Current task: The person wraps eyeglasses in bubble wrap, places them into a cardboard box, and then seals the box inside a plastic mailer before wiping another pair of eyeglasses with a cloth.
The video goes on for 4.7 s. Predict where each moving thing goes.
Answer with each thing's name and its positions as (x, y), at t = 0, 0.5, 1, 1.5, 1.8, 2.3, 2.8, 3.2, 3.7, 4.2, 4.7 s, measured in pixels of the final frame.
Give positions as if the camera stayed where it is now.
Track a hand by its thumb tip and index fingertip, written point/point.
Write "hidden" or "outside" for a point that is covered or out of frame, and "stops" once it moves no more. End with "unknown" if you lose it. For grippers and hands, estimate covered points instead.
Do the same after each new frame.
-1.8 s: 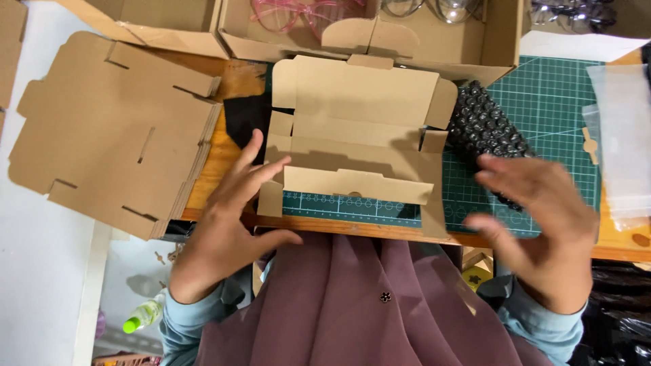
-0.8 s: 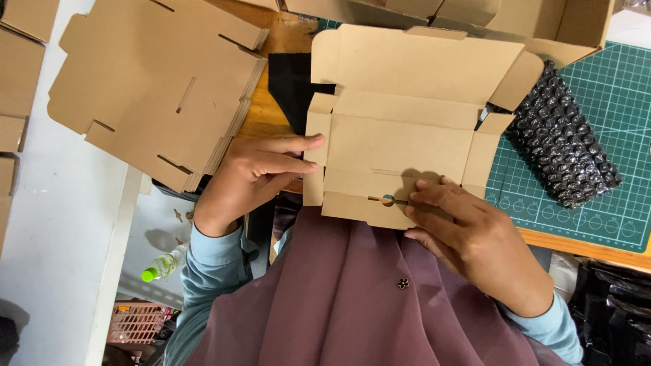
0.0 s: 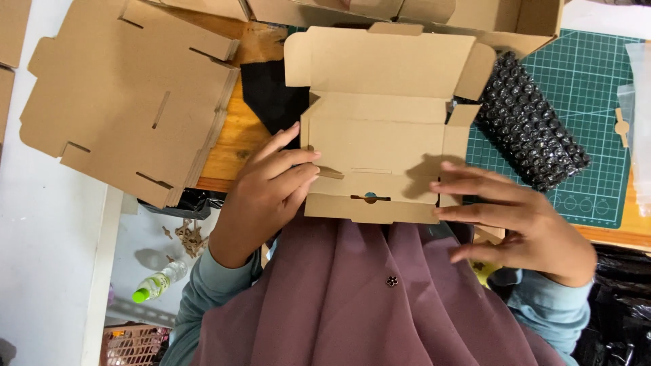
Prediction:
small brown cardboard box: (378, 132) (378, 133) (381, 131) (379, 128) (383, 120) (383, 119) (382, 119) (388, 117) (387, 115) (398, 115) (396, 121)
black bubble-wrapped bundle: (529, 122) (529, 122) (529, 122) (529, 122) (529, 122) (529, 122) (529, 122) (529, 122) (529, 122) (529, 122) (554, 107)
left hand: (314, 173)/(315, 175) (315, 173)/(320, 169) (321, 171)/(320, 183) (335, 198)/(329, 176) (325, 174)/(317, 160) (330, 179)/(336, 149) (333, 172)/(337, 157) (382, 172)/(393, 160) (382, 174)/(391, 166) (382, 172)/(392, 171) (383, 175)/(392, 178)
right hand: (453, 264)/(435, 214) (455, 197)/(451, 188) (417, 186)/(425, 188) (426, 198)/(427, 185) (431, 178)/(440, 169) (429, 183)/(439, 160) (428, 172)/(435, 163) (425, 178)/(415, 164) (411, 176)/(403, 162) (475, 151)/(505, 101) (548, 140)/(600, 95)

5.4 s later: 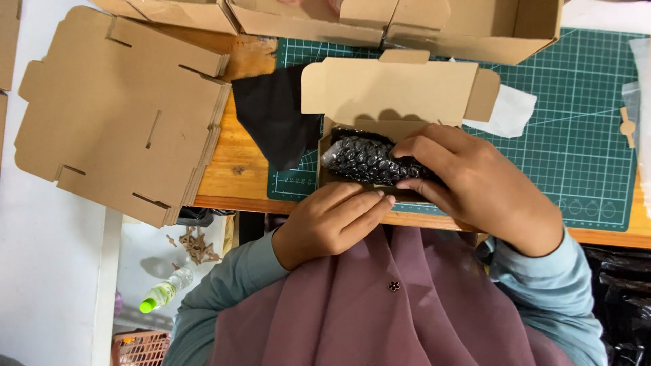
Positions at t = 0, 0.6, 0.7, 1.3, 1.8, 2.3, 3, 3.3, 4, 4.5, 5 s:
small brown cardboard box: (395, 127) (395, 135) (396, 135) (398, 139) (407, 145) (404, 175) (403, 169) (403, 169) (409, 165) stops
black bubble-wrapped bundle: (381, 161) (394, 173) (403, 170) (401, 176) (408, 181) (407, 183) (402, 174) (402, 174) (406, 171) stops
left hand: (384, 202)/(390, 197) (393, 214)/(364, 153) (393, 214)/(365, 155) (381, 212)/(373, 157) (384, 218)/(381, 166) (384, 210)/(379, 159) (378, 201)/(372, 153) (376, 203)/(373, 153) (376, 199)/(371, 148) (374, 199)/(360, 158) (374, 203)/(338, 134)
right hand: (402, 181)/(398, 153) (410, 181)/(409, 145) (451, 162)/(461, 127) (452, 159)/(458, 153) (475, 144)/(585, 74) (492, 175)/(493, 160) (479, 185)/(501, 156) (474, 182)/(494, 154) (476, 187)/(501, 162) (476, 188)/(500, 158) (489, 186)/(504, 153)

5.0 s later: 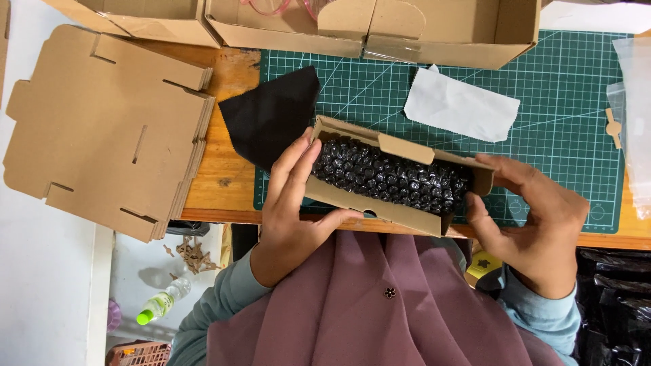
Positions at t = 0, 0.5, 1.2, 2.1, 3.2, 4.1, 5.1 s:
small brown cardboard box: (392, 175) (387, 178) (389, 181) (380, 179) (379, 182) (372, 175) (374, 173)
black bubble-wrapped bundle: (391, 177) (385, 180) (352, 183) (331, 178) hidden hidden hidden
left hand: (360, 212)/(319, 145) (362, 215)/(296, 119) (362, 216)/(317, 160) (388, 241)/(389, 212) (338, 215)/(310, 150) (337, 199)/(328, 164) (356, 197)/(326, 162)
right hand: (472, 192)/(485, 160) (464, 204)/(476, 175) (473, 200)/(473, 195) (438, 206)/(459, 207) (413, 231)/(418, 205) (379, 207)/(379, 186) (378, 206)/(380, 182)

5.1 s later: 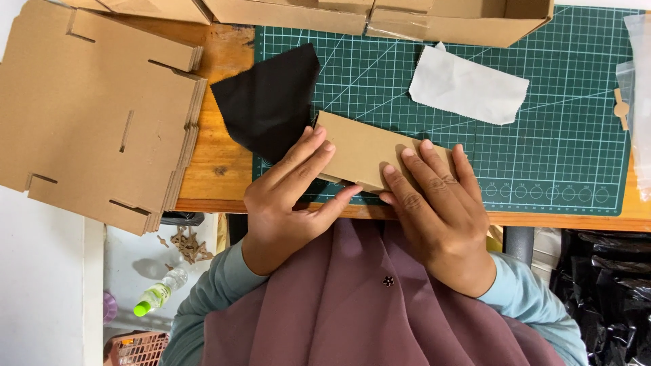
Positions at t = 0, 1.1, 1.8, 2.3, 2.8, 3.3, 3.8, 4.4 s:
small brown cardboard box: (381, 158) (387, 158) (386, 156) (385, 158) (387, 155) (387, 154) (384, 156) (502, 163)
left hand: (362, 183)/(332, 147) (360, 183)/(331, 152) (362, 183)/(342, 160) (360, 183)/(341, 164) (363, 185)/(330, 172) (363, 185)/(348, 167) (348, 177)/(346, 171) (439, 190)/(460, 170)
right hand: (386, 193)/(389, 168) (392, 190)/(387, 177) (383, 176)/(386, 176) (381, 178)/(387, 176) (384, 186)/(388, 177) (376, 196)/(385, 176) (383, 204)/(382, 168) (483, 196)/(502, 175)

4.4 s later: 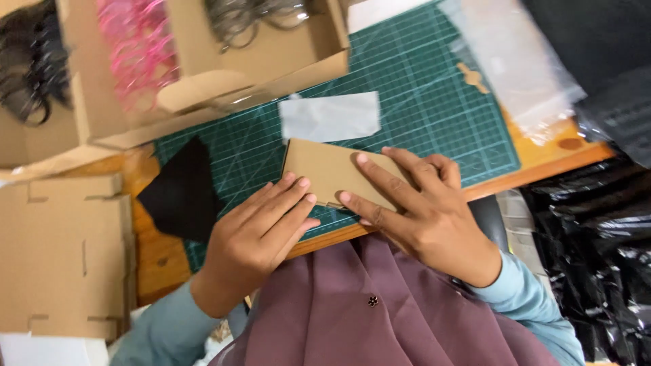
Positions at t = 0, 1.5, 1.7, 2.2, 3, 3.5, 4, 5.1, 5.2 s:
small brown cardboard box: (351, 179) (465, 142) (462, 137) (498, 170) (384, 167) (340, 196) (354, 189) hidden hidden
black plastic mailer: hidden hidden outside (175, 195) (244, 205) (256, 205) (258, 203) (247, 207) (258, 200)
left hand: (318, 218)/(312, 200) outside outside (331, 229)/(304, 234) (360, 268)/(349, 248) (336, 232)/(291, 180) (339, 228)/(296, 180) (320, 227)/(265, 179) (334, 221)/(282, 171)
right hand: (356, 210)/(341, 193) (460, 185)/(468, 158) (456, 184)/(466, 155) (529, 234)/(555, 179) (394, 206)/(383, 179) (342, 232)/(328, 205) (367, 227)/(340, 200) (321, 218)/(306, 213) (341, 212)/(326, 205)

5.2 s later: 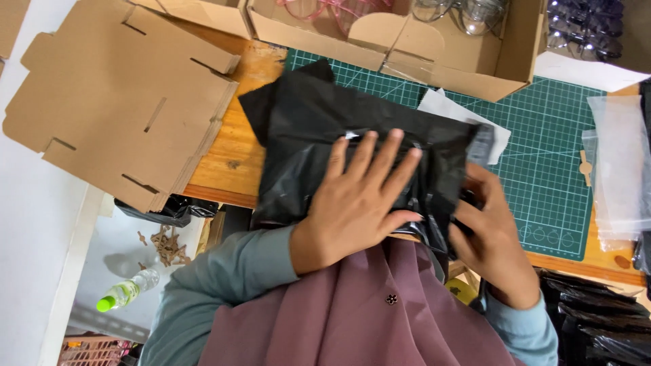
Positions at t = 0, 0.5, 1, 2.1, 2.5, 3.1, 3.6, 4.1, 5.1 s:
black plastic mailer: (366, 163) (362, 165) (378, 167) (393, 167) (397, 169) (403, 167) (406, 162) (401, 165) (396, 166)
left hand: (421, 219)/(418, 151) (411, 221)/(403, 153) (378, 196)/(376, 169) (407, 256)/(366, 166) (347, 253)/(381, 176) (361, 205)/(392, 179) (367, 243)/(379, 173) (345, 246)/(359, 156) (339, 238)/(342, 178)
right hand: (445, 216)/(433, 203) (447, 223)/(434, 232) (451, 229)/(424, 200) (393, 250)/(390, 213) (406, 242)/(406, 207) (440, 99)/(436, 101) (383, 231)/(386, 165) (379, 232)/(388, 183) (380, 235)/(392, 182)

